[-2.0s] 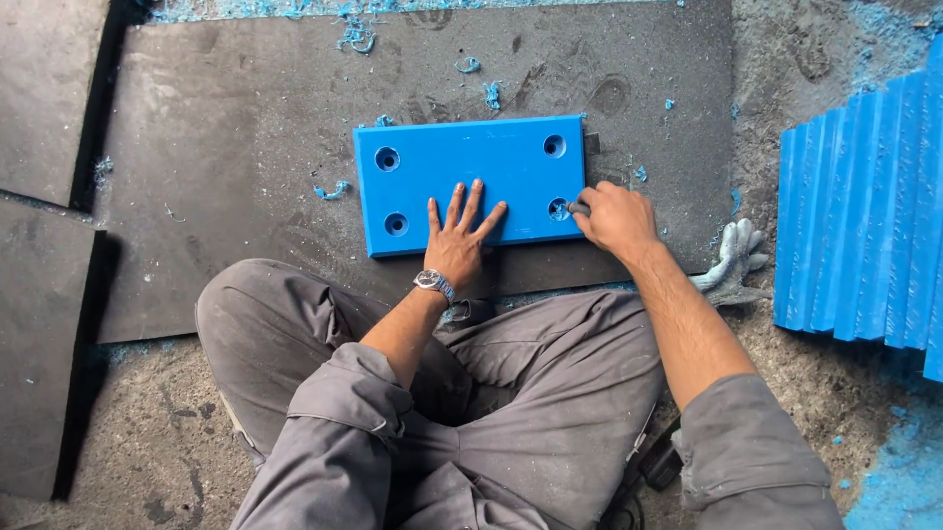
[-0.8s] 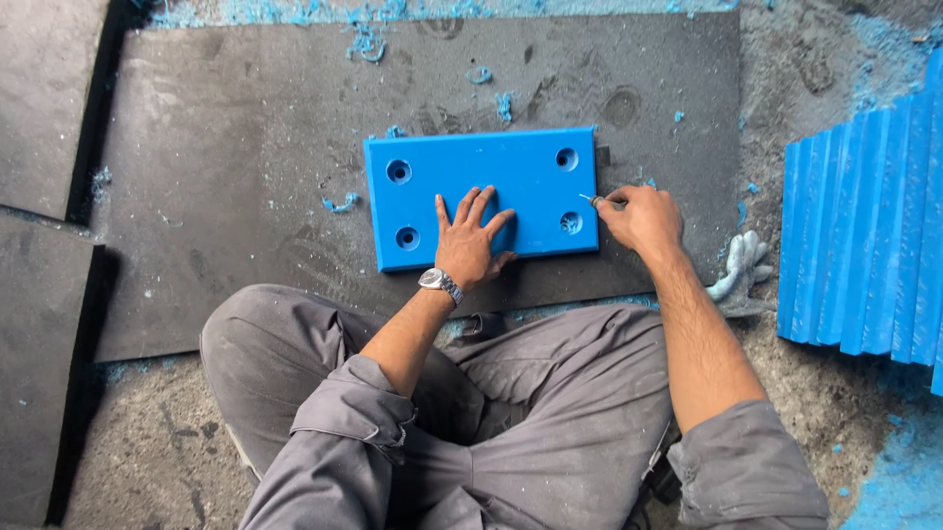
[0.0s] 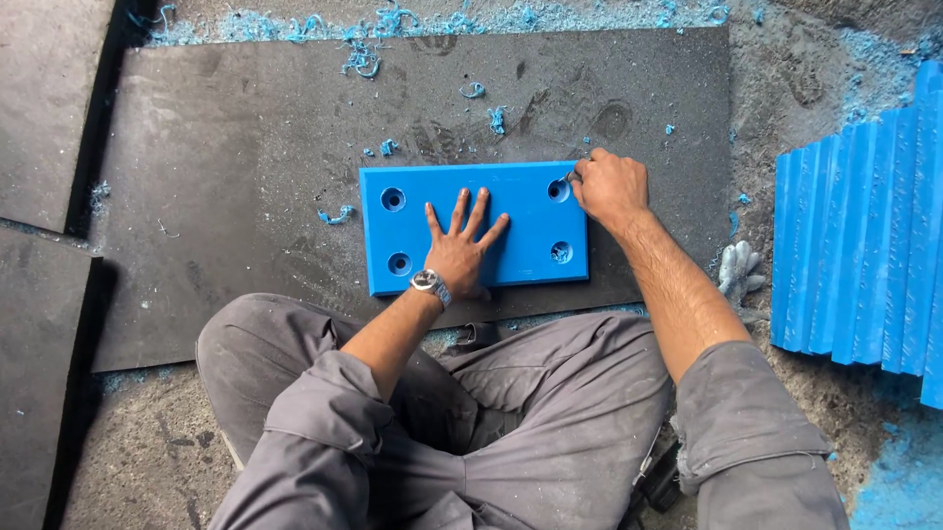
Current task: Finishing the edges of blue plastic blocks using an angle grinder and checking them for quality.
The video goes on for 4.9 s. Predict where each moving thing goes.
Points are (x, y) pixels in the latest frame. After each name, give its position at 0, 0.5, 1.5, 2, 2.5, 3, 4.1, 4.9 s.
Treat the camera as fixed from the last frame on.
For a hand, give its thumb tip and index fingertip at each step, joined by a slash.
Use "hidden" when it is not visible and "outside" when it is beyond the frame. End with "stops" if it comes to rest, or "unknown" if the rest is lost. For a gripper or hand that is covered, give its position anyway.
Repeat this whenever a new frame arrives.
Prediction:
small hand deburring tool: (573, 177) (511, 176) (377, 174) (384, 200) (390, 226) (396, 251) (393, 257) (418, 258)
left hand: (483, 300)/(508, 216) (485, 297)/(510, 218) (502, 269)/(507, 230) (522, 252)/(516, 217) (510, 268)/(516, 234) (517, 265)/(518, 236) (520, 272)/(517, 238) (522, 272)/(520, 251)
right hand: (573, 187)/(581, 175) (562, 215)/(565, 212) (395, 181)/(403, 169) (411, 207)/(428, 210) (438, 199)/(443, 186) (421, 258)/(431, 248) (412, 256)/(424, 249) (436, 242)/(452, 233)

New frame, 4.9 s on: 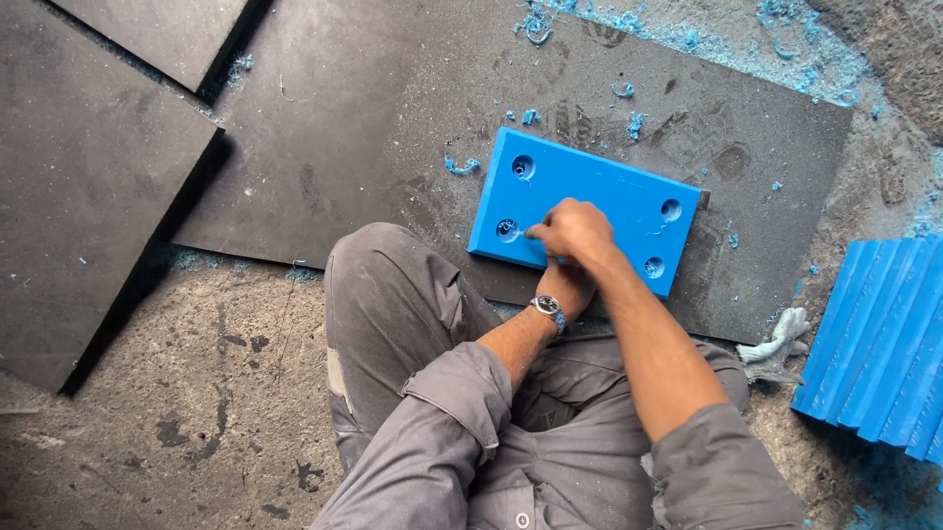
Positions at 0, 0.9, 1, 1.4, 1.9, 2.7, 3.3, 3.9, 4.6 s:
blue plastic block with four holes: (585, 213) (484, 140) (444, 114) (372, 72) (388, 76) stops
blue plastic block with four holes: hidden hidden hidden hidden hidden outside outside (883, 403) (688, 266)
small hand deburring tool: (533, 233) (584, 154) (550, 132) (566, 240) (569, 290) (590, 315) stops
left hand: (588, 281)/(589, 261) (478, 196)/(465, 154) (461, 178)/(430, 138) (407, 145)/(375, 114) (458, 159)/(443, 152) (626, 299)/(616, 279) (814, 435)/(802, 409) (784, 356)/(843, 353) (631, 250)/(651, 239)
right hand: (541, 224)/(555, 221) (580, 139)/(573, 137) (544, 122)/(530, 123) (555, 240)/(543, 241) (571, 308)/(576, 287) outside outside (856, 462)/(895, 420) (690, 460)/(709, 465)

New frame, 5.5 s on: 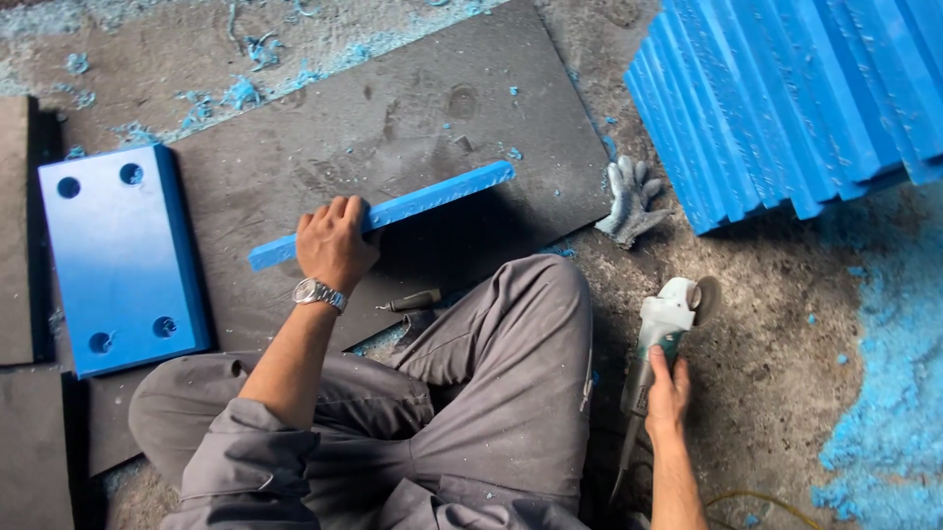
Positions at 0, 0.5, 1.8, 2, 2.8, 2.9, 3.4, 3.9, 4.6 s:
blue plastic block with four holes: (383, 216) (381, 223) (382, 221) (377, 223) (380, 223) (375, 224) (383, 232) (371, 233) (370, 232)
angle grinder: (659, 342) (610, 249) (559, 227) (533, 234) (579, 223) (581, 228) (525, 254) (466, 270) (502, 263)
left hand: (365, 233)/(358, 217) (367, 237)/(360, 220) (369, 234)/(364, 219) (367, 237)/(363, 219) (364, 235)/(363, 222) (369, 238)/(358, 221) (309, 280)/(282, 254) stops
right hand: (656, 350)/(658, 348) (600, 288)/(589, 249) (529, 253)/(548, 237) (506, 262)/(528, 232) (543, 240)/(563, 228) (545, 244)/(561, 234) (496, 271)/(512, 251) (434, 294)/(457, 266) (463, 280)/(487, 259)

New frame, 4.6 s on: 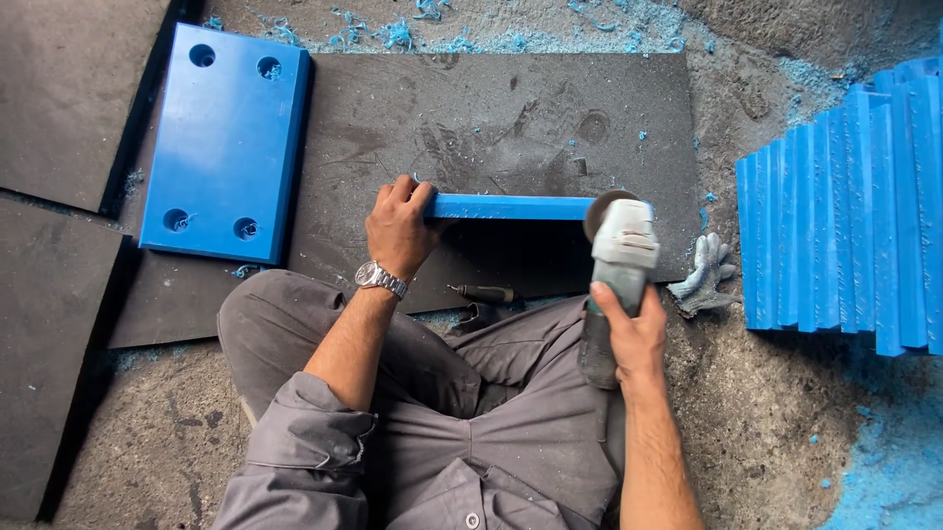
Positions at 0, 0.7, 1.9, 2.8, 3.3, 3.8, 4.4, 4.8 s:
blue plastic block with four holes: (530, 209) (531, 212) (528, 205) (523, 203) (528, 207) (523, 209) (544, 173) (583, 189)
angle grinder: (619, 283) (640, 290) (502, 270) (488, 269) (437, 285) (663, 289) (715, 357) (702, 363)
left hand: (432, 225)/(430, 194) (436, 226)/(432, 177) (422, 210)/(416, 187) (427, 214)/(415, 186) (438, 210)/(418, 187) (422, 221)/(423, 191) (558, 179)/(540, 139) (634, 196)/(648, 168)
right hand: (596, 287)/(611, 275) (622, 301)/(632, 281) (484, 297)/(500, 260) (470, 298)/(484, 265) (422, 302)/(429, 276) (655, 287)/(646, 279) (713, 370)/(696, 346) (689, 389)/(672, 355)

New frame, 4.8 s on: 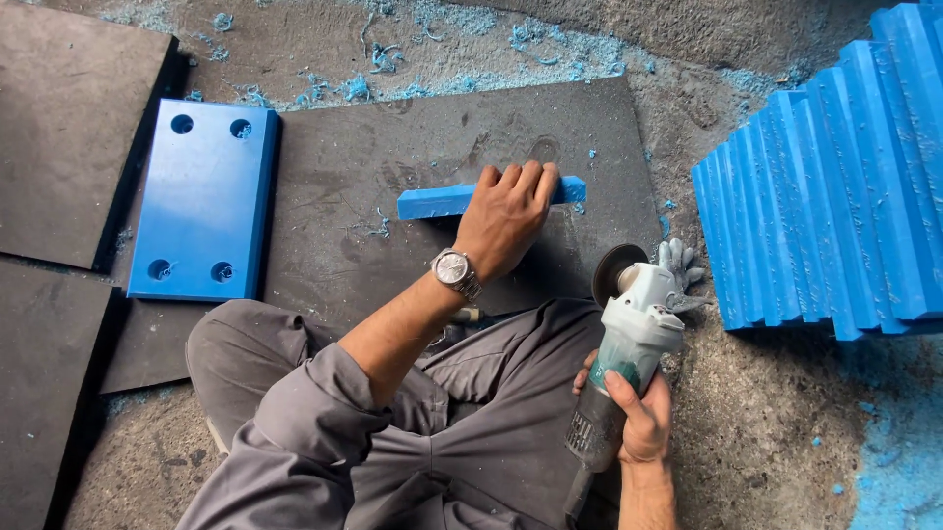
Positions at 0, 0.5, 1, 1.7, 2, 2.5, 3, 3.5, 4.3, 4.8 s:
blue plastic block with four holes: (491, 197) (489, 231) (490, 232) (485, 230) (480, 231) (475, 231) (476, 233) (479, 232) (482, 236) (485, 239)
angle grinder: (626, 353) (626, 344) (624, 330) (609, 331) (560, 332) (569, 333) (560, 338) (552, 348) (516, 387) (584, 383)
left hand: (537, 200)/(544, 173) (445, 258)/(431, 216) (449, 266)/(442, 230) (444, 263)/(445, 234) (444, 264)/(442, 232) (442, 264)/(442, 232) (439, 256)/(438, 227) (434, 257)/(438, 229) (444, 266)/(442, 238) (447, 272)/(445, 241)
right hand: (612, 379)/(602, 350) (595, 371)/(610, 339) (589, 353)/(605, 330) (576, 354)/(595, 328) (529, 371)/(560, 326) (533, 368)/(556, 335) (523, 372)/(548, 342) (513, 380)/(538, 352) (499, 431)/(505, 385) (569, 405)/(573, 370)

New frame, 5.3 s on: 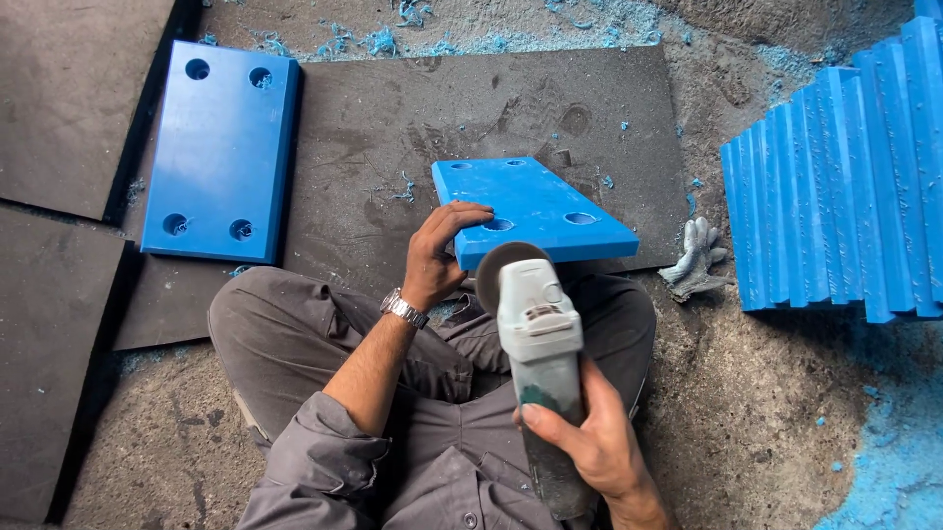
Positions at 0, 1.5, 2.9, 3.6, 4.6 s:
blue plastic block with four holes: (530, 212) (501, 211) (513, 201) stops
angle grinder: (542, 365) (651, 327) (667, 267) (586, 267) (546, 266)
left hand: (494, 250)/(488, 215) (462, 219)/(462, 187) (430, 215)/(408, 189) (428, 216)/(409, 192) (415, 216)/(413, 192)
right hand: (531, 411)/(534, 360) (628, 334)/(634, 322) (643, 271)/(654, 257) (565, 284)/(586, 257) (522, 280)/(543, 256)

